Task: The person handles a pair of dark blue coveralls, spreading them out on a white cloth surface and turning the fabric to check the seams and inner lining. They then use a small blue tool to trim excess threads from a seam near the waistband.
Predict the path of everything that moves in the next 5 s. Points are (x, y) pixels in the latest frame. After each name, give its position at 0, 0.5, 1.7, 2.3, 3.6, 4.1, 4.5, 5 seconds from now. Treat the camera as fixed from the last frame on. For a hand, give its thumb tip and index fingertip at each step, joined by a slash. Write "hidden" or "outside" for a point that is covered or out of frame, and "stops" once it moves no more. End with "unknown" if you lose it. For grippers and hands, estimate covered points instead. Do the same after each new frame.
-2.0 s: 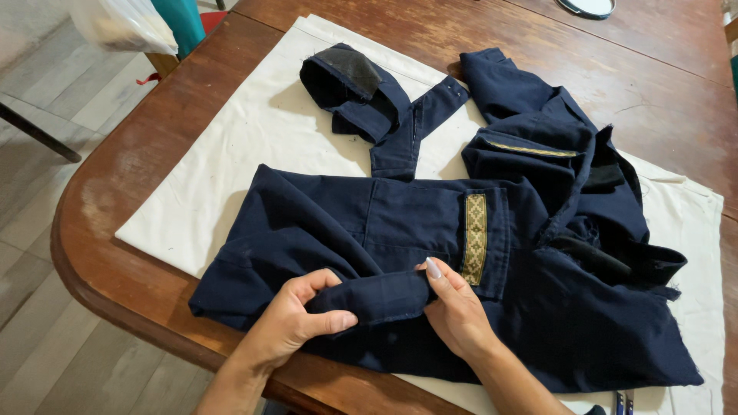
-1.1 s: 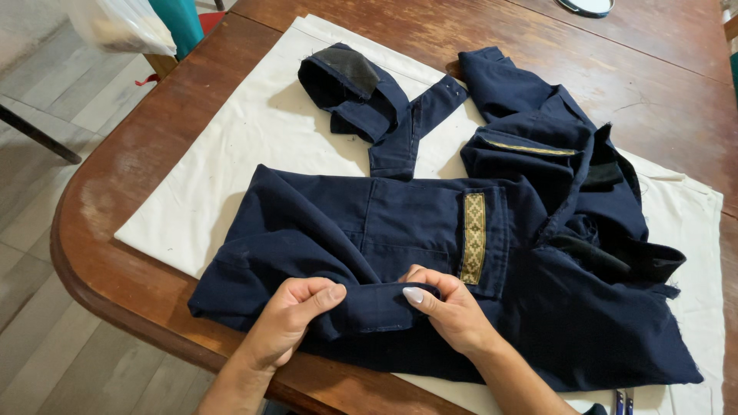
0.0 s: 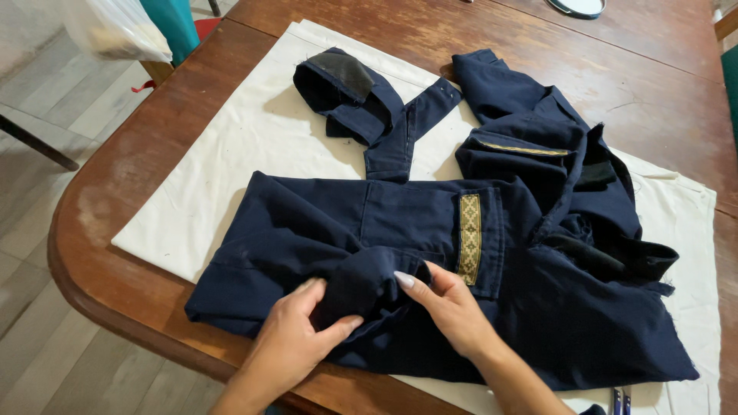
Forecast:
left hand: (357, 318)/(338, 308) (348, 289)/(366, 289) (337, 285)/(353, 257) (343, 286)/(347, 260) (378, 254)/(366, 261) (369, 247)/(356, 269) (372, 253)/(384, 260) (370, 259)/(373, 257)
right hand: (400, 279)/(394, 283) (412, 313)/(412, 305) (431, 258)/(414, 255) (433, 255)/(407, 254) (406, 297)/(397, 278) (405, 295)/(390, 275) (417, 281)/(399, 265) (416, 282)/(405, 242)

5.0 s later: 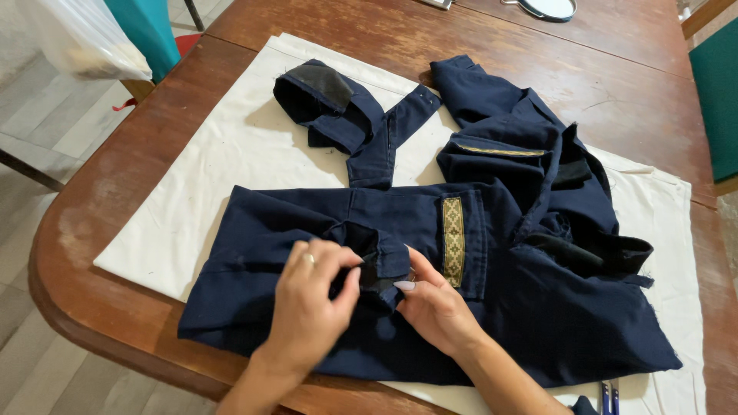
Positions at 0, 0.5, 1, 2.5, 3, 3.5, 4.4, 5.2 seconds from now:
left hand: (352, 267)/(354, 264) (389, 315)/(370, 260) (355, 280)/(364, 287) (321, 310)/(315, 308) (322, 302)/(316, 310) (304, 303)/(332, 305) (379, 354)/(357, 377) (331, 304)/(332, 288)
right hand: (401, 287)/(389, 247) (392, 316)/(394, 247) (391, 298)/(395, 241) (415, 259)/(416, 268) (410, 277)/(415, 280) (409, 284)/(414, 300) (432, 259)/(420, 281) (429, 298)/(414, 285)

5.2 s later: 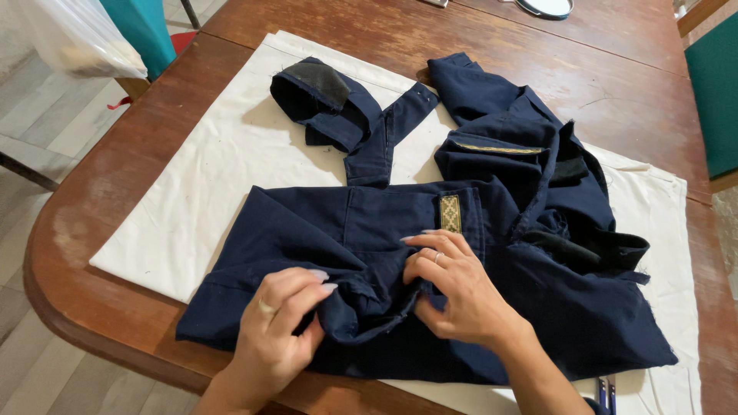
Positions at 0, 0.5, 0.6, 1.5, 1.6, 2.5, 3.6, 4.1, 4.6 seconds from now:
left hand: (327, 304)/(328, 288) (335, 301)/(351, 302) (337, 301)/(347, 309) (355, 303)/(349, 317) (352, 302)/(344, 317) (343, 311)/(343, 315) (290, 294)/(282, 302) (295, 293)/(296, 306) (296, 314)/(300, 302)
right hand: (426, 297)/(411, 285) (376, 326)/(378, 320) (395, 316)/(389, 315) (396, 320)/(397, 317) (396, 321)/(398, 318) (396, 321)/(401, 318) (403, 313)/(395, 300) (399, 304)/(410, 301) (403, 311)/(406, 287)

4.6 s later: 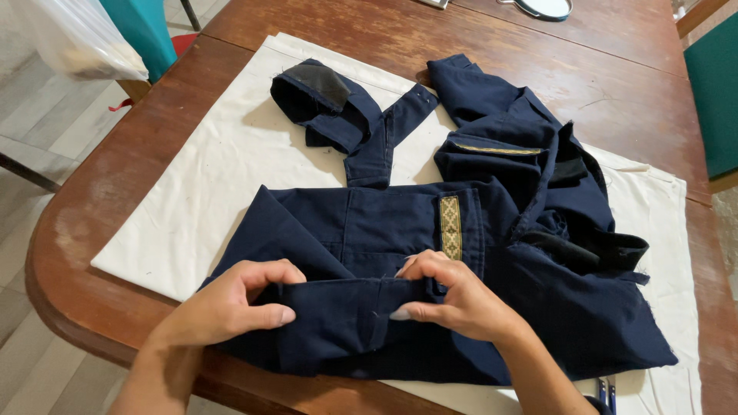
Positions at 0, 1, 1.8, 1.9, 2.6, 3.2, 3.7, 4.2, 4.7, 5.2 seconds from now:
left hand: (295, 314)/(300, 302) (359, 338)/(332, 342) (362, 282)/(354, 275) (365, 288)/(352, 268) (386, 274)/(398, 261) (326, 277)/(344, 275) (362, 283)/(375, 266) (353, 278)/(358, 275) (338, 274)/(340, 273) (314, 262)/(316, 266)
right hand: (402, 311)/(405, 287) (405, 299)/(414, 282) (444, 280)/(436, 265) (450, 267)/(447, 253) (401, 286)/(407, 263) (412, 278)/(422, 282) (407, 283)/(421, 285) stops

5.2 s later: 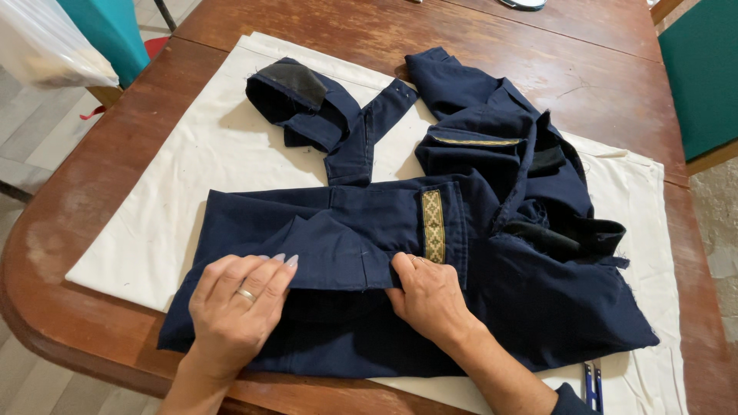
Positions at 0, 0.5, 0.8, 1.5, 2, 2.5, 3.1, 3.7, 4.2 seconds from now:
left hand: (291, 264)/(294, 267) (317, 317)/(305, 329) (348, 309)/(359, 278) (350, 289)/(334, 317) (332, 295)/(328, 315) (332, 308)/(328, 307) (308, 324)/(321, 333) (298, 278)/(311, 284) (380, 286)/(380, 258)
right hand: (391, 281)/(404, 279) (393, 281)/(411, 289) (381, 277)/(406, 302) (383, 291)/(374, 280) (395, 263)/(400, 284) (388, 286)/(381, 280) (382, 320)/(400, 291) (402, 280)/(415, 283) (399, 286)/(398, 283)

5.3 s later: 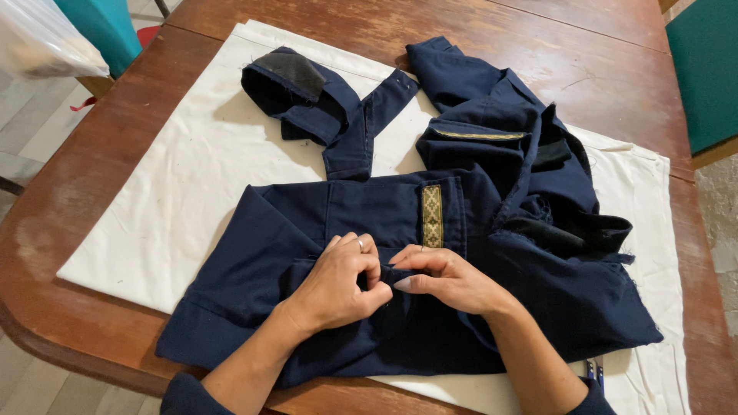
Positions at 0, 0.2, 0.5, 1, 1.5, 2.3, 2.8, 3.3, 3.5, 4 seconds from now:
small blue thread snips: (596, 375) (596, 375) (596, 375) (596, 375) (596, 375) (596, 375) (603, 403) (549, 387) (513, 376) (415, 336)
right hand: (400, 282)/(385, 277) (397, 281)/(383, 279) (396, 280)/(385, 280) (390, 295)/(391, 291) (391, 289)/(394, 286) (587, 372)/(608, 370) (594, 376)/(625, 401) (728, 393)/(706, 377) (510, 353)/(489, 354) (416, 319)/(386, 338)

